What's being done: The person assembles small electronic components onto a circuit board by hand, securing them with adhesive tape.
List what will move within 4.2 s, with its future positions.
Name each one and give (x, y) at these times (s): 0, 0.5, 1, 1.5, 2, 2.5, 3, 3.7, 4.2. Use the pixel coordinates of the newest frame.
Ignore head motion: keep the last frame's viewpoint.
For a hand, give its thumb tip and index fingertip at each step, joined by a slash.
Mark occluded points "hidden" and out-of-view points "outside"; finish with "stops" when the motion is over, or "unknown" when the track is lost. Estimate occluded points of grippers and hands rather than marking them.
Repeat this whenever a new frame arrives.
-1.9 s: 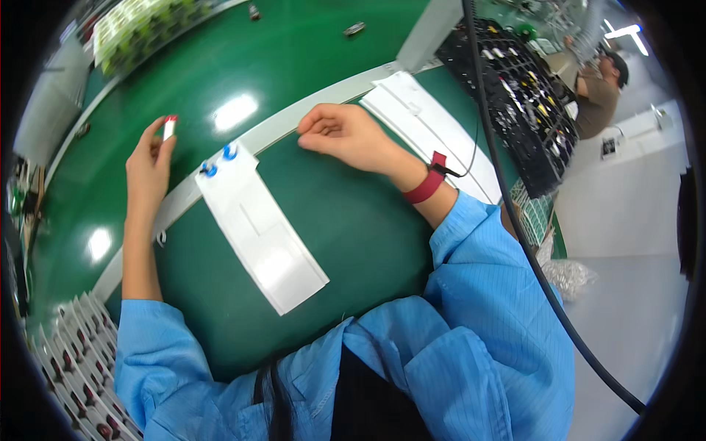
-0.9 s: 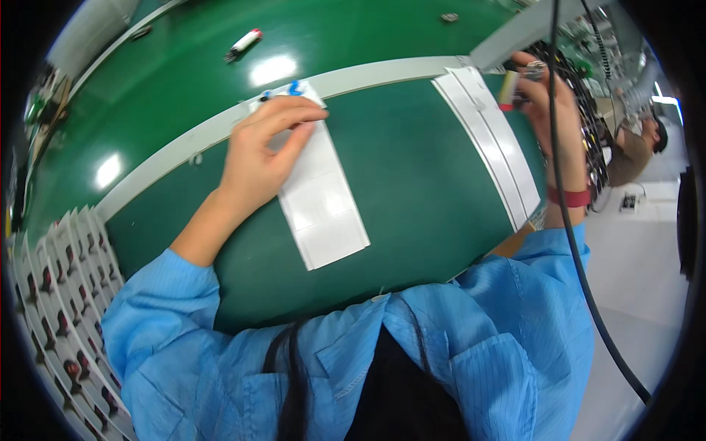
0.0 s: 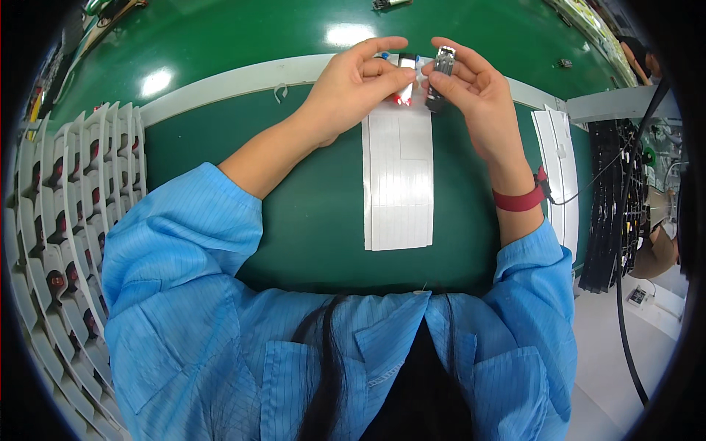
circuit board with battery: (425, 79) (430, 103) (427, 88) (423, 88) (406, 53) (420, 76) (425, 86) stops
left hand: (411, 78)/(406, 52) (416, 82)/(421, 69) (404, 74)/(413, 68) (401, 74)/(409, 69) (378, 49)/(390, 46) (398, 69)/(406, 65) (406, 63)/(417, 75) (404, 71)/(416, 80) (406, 73)/(416, 83)
right hand: (435, 73)/(434, 49) (423, 92)/(426, 72) (432, 80)/(433, 60) (430, 81)/(430, 62) (400, 141)/(387, 118) (418, 142)/(411, 117) (455, 77)/(463, 65) (444, 81)/(460, 70) (443, 80)/(459, 70)

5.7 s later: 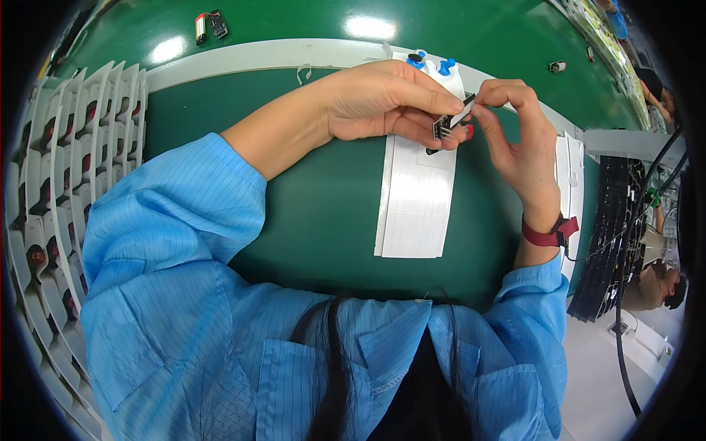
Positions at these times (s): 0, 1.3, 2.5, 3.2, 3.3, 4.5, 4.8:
circuit board with battery: (452, 123) (464, 87) (463, 100) (463, 95) (466, 94) (520, 84) (534, 82)
circuit board with battery: (210, 26) (210, 26) (210, 26) (210, 26) (210, 26) (450, 22) (469, 98)
white adhesive tape strip: (461, 114) (584, 111) stops
left hand: (457, 103)/(464, 122) (443, 70)/(460, 76) (457, 112)/(463, 92) (462, 125)/(469, 107) (460, 125)/(466, 110) (435, 1)/(450, 4) (451, 67)/(457, 63)
right hand: (481, 111)/(491, 102) (495, 95)/(490, 65) (473, 91)/(488, 80) (476, 87)/(486, 78) (481, 85)/(488, 76) (522, 72)/(518, 61) (488, 89)/(475, 69)

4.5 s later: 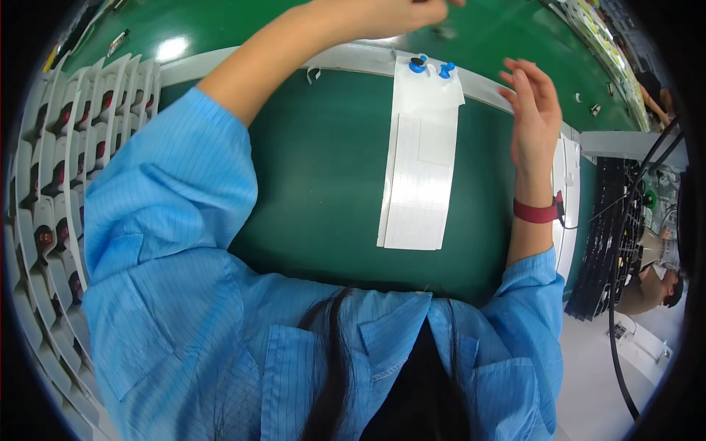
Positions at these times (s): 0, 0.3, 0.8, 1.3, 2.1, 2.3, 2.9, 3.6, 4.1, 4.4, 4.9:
circuit board with battery: (441, 22) (461, 84) (424, 52) (434, 50) (448, 97) (454, 100) (449, 98) (440, 112) (445, 113) (436, 115) (435, 117)
white adhesive tape strip: hidden hidden hidden (417, 122) (452, 92) (453, 93) (450, 93) (450, 98) (455, 94) (448, 100) (442, 111)
left hand: (430, 2)/(445, 5) (445, 64)/(452, 61) (418, 40)/(424, 39) (418, 55)/(428, 54) (438, 78)/(446, 91) (438, 81)/(446, 93) (438, 89)/(444, 97) (458, 106)/(452, 120) (450, 103)/(445, 120) (447, 111)/(437, 123) (448, 100)/(452, 121)
right hand: (515, 69)/(512, 58) (482, 85)/(469, 67) (431, 122)/(449, 78) (419, 136)/(424, 109) (479, 90)/(484, 79) (477, 92)/(484, 80) (471, 90)/(487, 79) (467, 97)/(470, 80) (469, 95)/(475, 78) (459, 102)/(473, 85) (466, 107)/(472, 89)

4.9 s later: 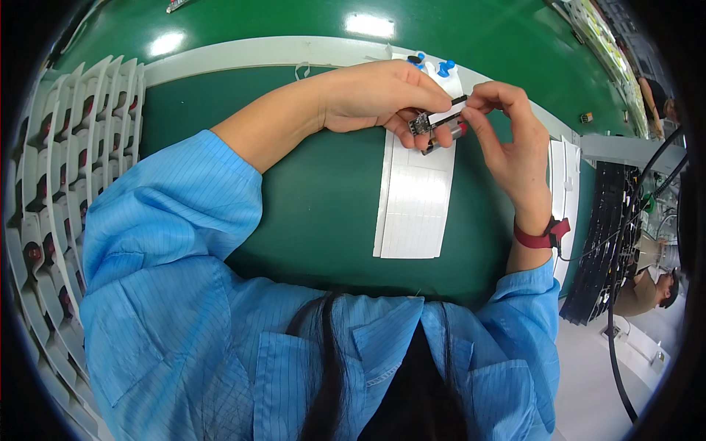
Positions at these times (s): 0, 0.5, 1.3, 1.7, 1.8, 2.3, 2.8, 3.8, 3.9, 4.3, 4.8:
circuit board with battery: (441, 121) (440, 110) (451, 93) (459, 86) (461, 84) (461, 88) (463, 101) (455, 104) (449, 109) (454, 110) (460, 104)
white adhesive tape strip: (447, 114) (458, 103) (474, 93) (528, 50) (518, 34) (541, 73) stops
left hand: (454, 102)/(456, 124) (456, 95)/(456, 118) (459, 93)/(468, 102) (460, 82)/(474, 91) (462, 79)/(479, 90) (451, 77)/(463, 83) (457, 104)/(466, 95) (460, 132)/(465, 109) (458, 137)/(457, 110) (457, 133)/(461, 116) (454, 117)/(462, 104)
right hand: (472, 110)/(480, 92) (461, 121)/(472, 100) (477, 96)/(507, 75) (529, 66)/(546, 54) (518, 56)/(526, 41) (497, 92)/(494, 59) (475, 93)/(491, 80) (464, 87)/(486, 87) (460, 86)/(482, 88) (468, 87)/(486, 89) (462, 96)/(478, 75)

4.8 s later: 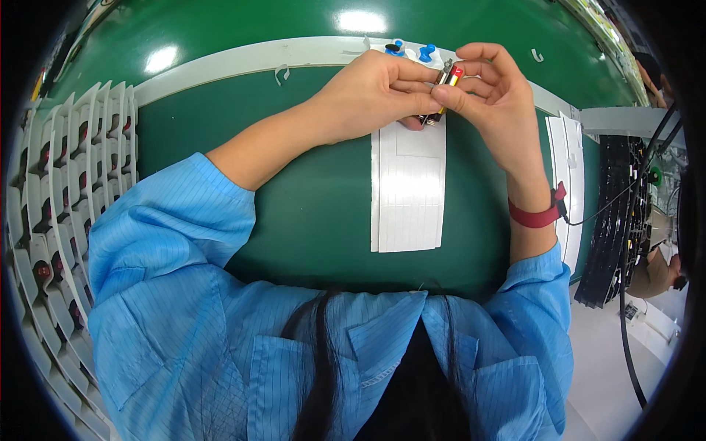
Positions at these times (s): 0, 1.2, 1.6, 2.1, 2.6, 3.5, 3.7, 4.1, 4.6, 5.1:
circuit board with battery: (443, 88) (443, 82) (438, 89) (446, 86) (447, 87) (444, 87) (441, 86) (446, 79) (439, 83) (438, 75)
left hand: (439, 102)/(447, 89) (431, 84)/(448, 88) (435, 85)/(447, 94) (441, 85)/(452, 83) (438, 92)/(451, 86) (438, 99)/(451, 88) (439, 113)/(448, 94) (442, 114)/(459, 83) (432, 105)/(437, 73) (425, 99)/(442, 67)
right hand: (443, 80)/(459, 56) (463, 75)/(460, 48) (459, 88)/(449, 54) (468, 76)/(455, 53) (456, 79)/(464, 51) (449, 80)/(457, 52) (444, 78)/(457, 54) (465, 78)/(467, 49) (466, 73)/(466, 53) (467, 67)/(459, 62)

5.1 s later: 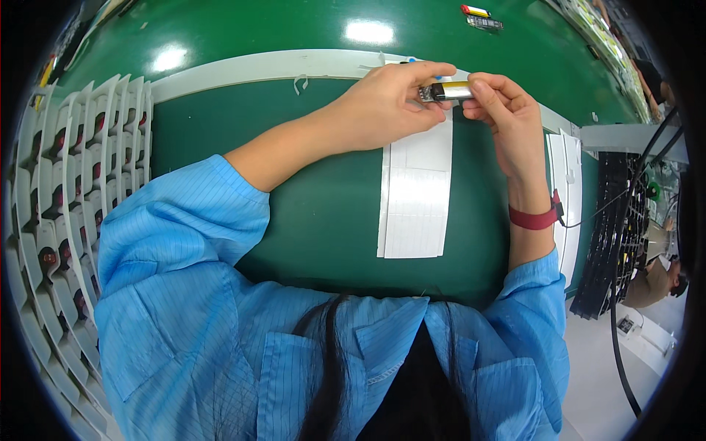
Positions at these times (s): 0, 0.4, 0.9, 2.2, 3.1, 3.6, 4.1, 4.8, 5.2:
circuit board with battery: (447, 92) (441, 92) (439, 87) (546, 88) stops
circuit board with battery: (481, 18) (481, 18) (481, 18) (469, 78) (429, 47) (431, 66) (455, 89) (439, 93) (439, 95)
white adhesive tape strip: hidden hidden hidden hidden hidden (413, 126) (474, 80) (451, 83) (447, 87)
left hand: (434, 114)/(451, 85) (435, 110)/(445, 84) (439, 97)/(437, 81) (460, 77)/(456, 75) (390, 30)/(396, 40) (415, 54)/(421, 67) (439, 70)/(445, 83) (430, 71)/(440, 87) (433, 75)/(442, 90)
right hand: (474, 85)/(467, 80) (469, 84)/(461, 83) (464, 84)/(458, 80) (477, 78)/(477, 64) (418, 133)/(416, 105) (412, 140)/(414, 116) (500, 84)/(502, 66) (479, 89)/(482, 76) (472, 91)/(481, 77)

